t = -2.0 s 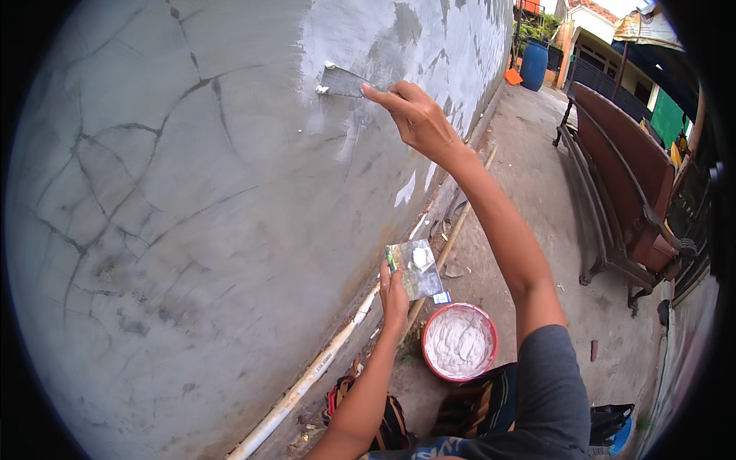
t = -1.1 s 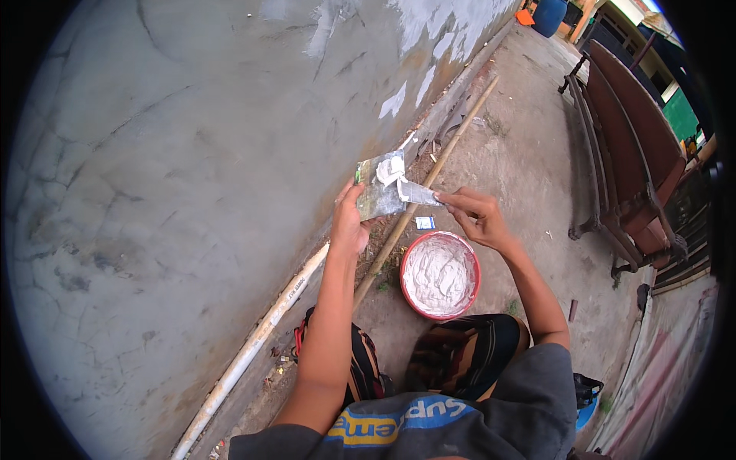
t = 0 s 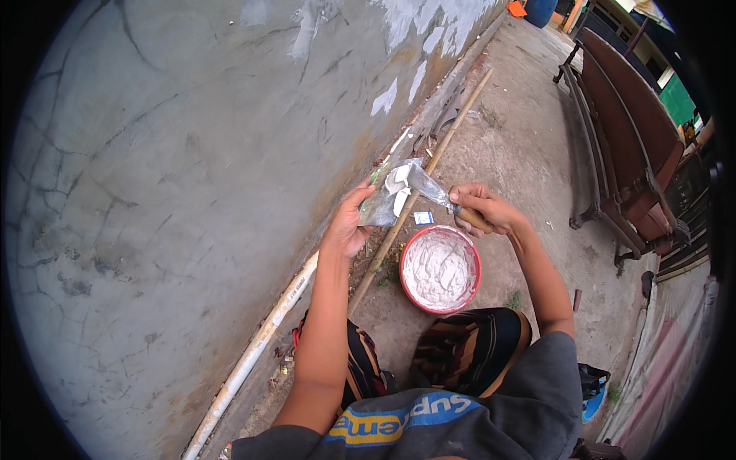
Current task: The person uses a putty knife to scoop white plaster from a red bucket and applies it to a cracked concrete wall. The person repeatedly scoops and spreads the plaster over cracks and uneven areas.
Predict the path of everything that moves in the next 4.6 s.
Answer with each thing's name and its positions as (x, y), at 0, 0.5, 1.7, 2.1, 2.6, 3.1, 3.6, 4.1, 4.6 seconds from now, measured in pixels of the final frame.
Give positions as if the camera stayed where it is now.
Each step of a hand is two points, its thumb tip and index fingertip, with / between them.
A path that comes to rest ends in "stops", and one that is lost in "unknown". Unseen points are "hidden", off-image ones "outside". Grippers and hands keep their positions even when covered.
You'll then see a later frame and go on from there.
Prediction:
putty knife with wooden handle: (444, 200) (470, 190) (452, 202) (450, 194) (436, 198) (429, 217) (446, 191) (336, 92) (279, 68)
left hand: (370, 184)/(375, 177) (372, 184)/(379, 181) (362, 186)/(367, 177) (365, 185)/(362, 173) (373, 187)/(370, 176) (376, 194)/(370, 183) (372, 188)/(368, 179) (373, 199)/(361, 194) (385, 203)/(375, 190)
right hand: (453, 194)/(453, 210) (479, 193)/(480, 210) (468, 212)/(474, 212) (471, 197)/(480, 197) (461, 199)/(468, 198) (447, 209)/(458, 204) (454, 184)/(450, 196) (340, 125)/(339, 95) (281, 122)/(279, 74)

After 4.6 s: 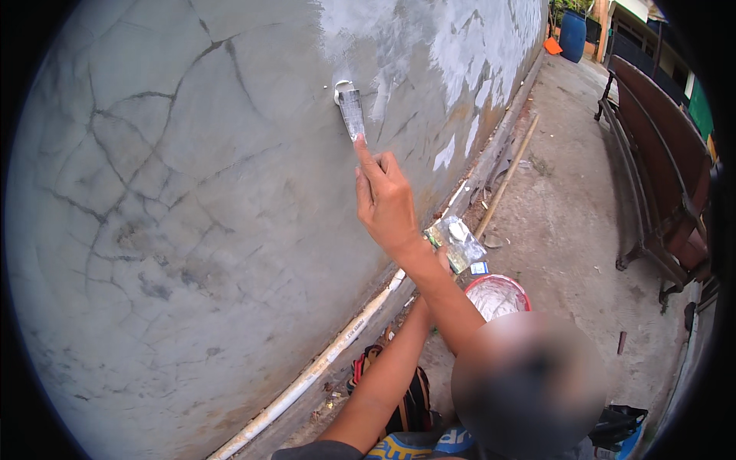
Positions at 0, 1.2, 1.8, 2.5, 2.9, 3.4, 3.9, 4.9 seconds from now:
putty knife with wooden handle: (357, 130) (337, 182) (334, 178) (361, 180) (325, 208) (343, 190) (344, 192) (331, 192)
right hand: (359, 177)/(358, 136) (341, 231)/(340, 186) (351, 222)/(343, 184) (368, 210)/(364, 170) (332, 251)/(330, 208) (346, 220)/(344, 177) (355, 219)/(348, 179) (336, 224)/(333, 180)

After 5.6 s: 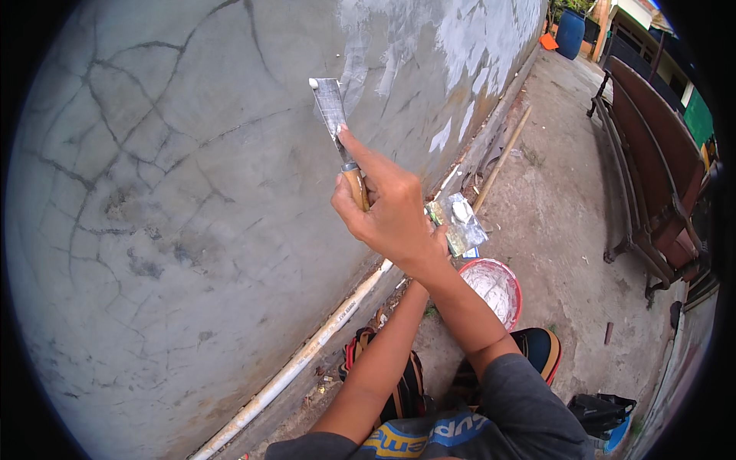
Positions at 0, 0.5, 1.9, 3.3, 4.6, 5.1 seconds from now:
putty knife with wooden handle: (342, 147) (355, 144) (387, 100) (359, 175) (320, 209) (321, 209)
right hand: (343, 182)/(347, 126) (357, 181)/(353, 131) (390, 123)/(390, 89) (359, 206)/(361, 157) (328, 234)/(320, 178) (326, 235)/(316, 179)

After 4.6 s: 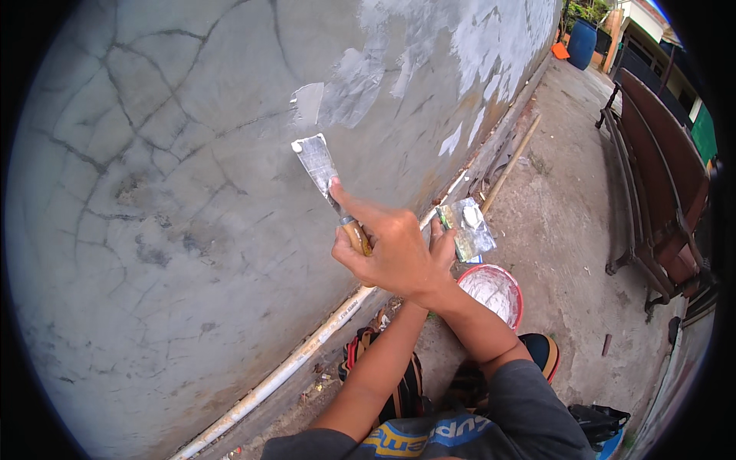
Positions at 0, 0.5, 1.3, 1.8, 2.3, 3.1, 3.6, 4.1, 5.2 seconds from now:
putty knife with wooden handle: (336, 205) (337, 205) (305, 217) (345, 153) (308, 172) (293, 233) (316, 231) (267, 253) (335, 139)
left hand: (448, 228)/(437, 215) (450, 231)/(437, 215) (460, 233)/(456, 219) (460, 232)/(452, 217) (459, 230)/(454, 216) (462, 230)/(455, 215) (461, 231)/(454, 217) (460, 228)/(455, 216) (466, 225)/(459, 213)
right hand: (341, 230)/(337, 175) (340, 230)/(334, 175) (309, 251)/(308, 198) (340, 176)/(348, 129) (301, 203)/(313, 137) (299, 256)/(295, 196) (317, 249)/(318, 191) (269, 274)/(269, 199) (360, 134)/(360, 125)

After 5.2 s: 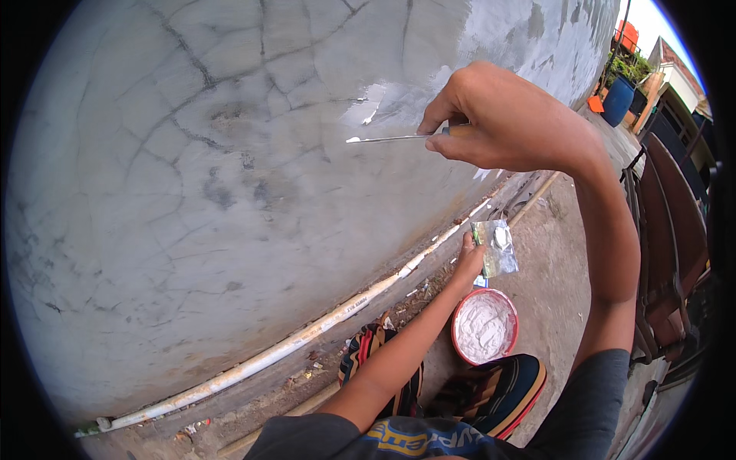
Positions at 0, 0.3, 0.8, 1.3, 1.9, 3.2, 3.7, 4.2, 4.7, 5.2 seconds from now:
putty knife with wooden handle: (419, 136) (403, 105) (407, 135) (440, 106) (442, 113) (465, 237) (422, 158) (354, 177) (359, 181) (336, 189)
right hand: (445, 137)/(440, 130) (439, 91)/(444, 87) (444, 130)/(451, 126) (484, 104)/(488, 104) (463, 117)/(458, 130) (467, 254)/(473, 222) (429, 199)/(427, 150) (369, 226)/(361, 177) (371, 226)/(367, 174) (346, 231)/(344, 185)

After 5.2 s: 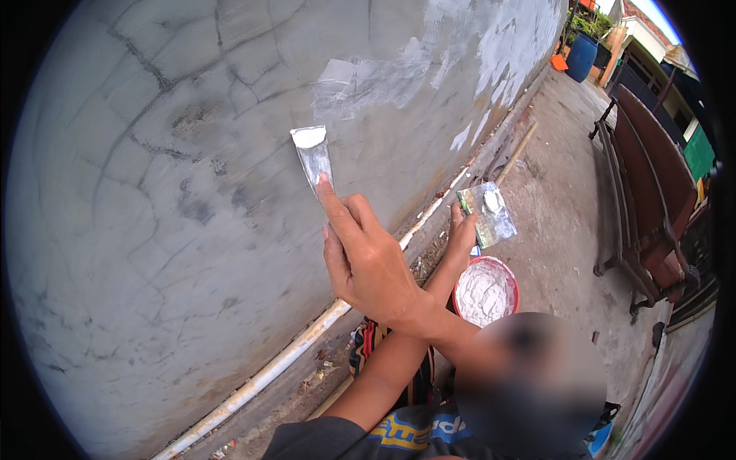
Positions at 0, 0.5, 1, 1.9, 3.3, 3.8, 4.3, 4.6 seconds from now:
putty knife with wooden handle: (320, 178) (352, 156) (361, 152) (393, 122) (408, 201) (509, 232) (510, 247) (527, 244)
flat rectangular metal scraper with green edge: (488, 214) (486, 215) (484, 215) (477, 218) (467, 215) (469, 224) (469, 234) (462, 223)
left hand: (475, 215)/(465, 199) (471, 214)/(461, 199) (468, 215)/(453, 200) (464, 216)/(449, 201) (451, 213)/(440, 202) (456, 217)/(462, 211) (459, 224)/(462, 215) (455, 216)/(459, 209)
right hand: (338, 221)/(328, 173) (374, 196)/(358, 154) (377, 194)/(367, 150) (392, 161)/(396, 117) (416, 214)/(404, 176) (516, 248)/(513, 229) (520, 261)/(516, 246) (531, 256)/(527, 250)

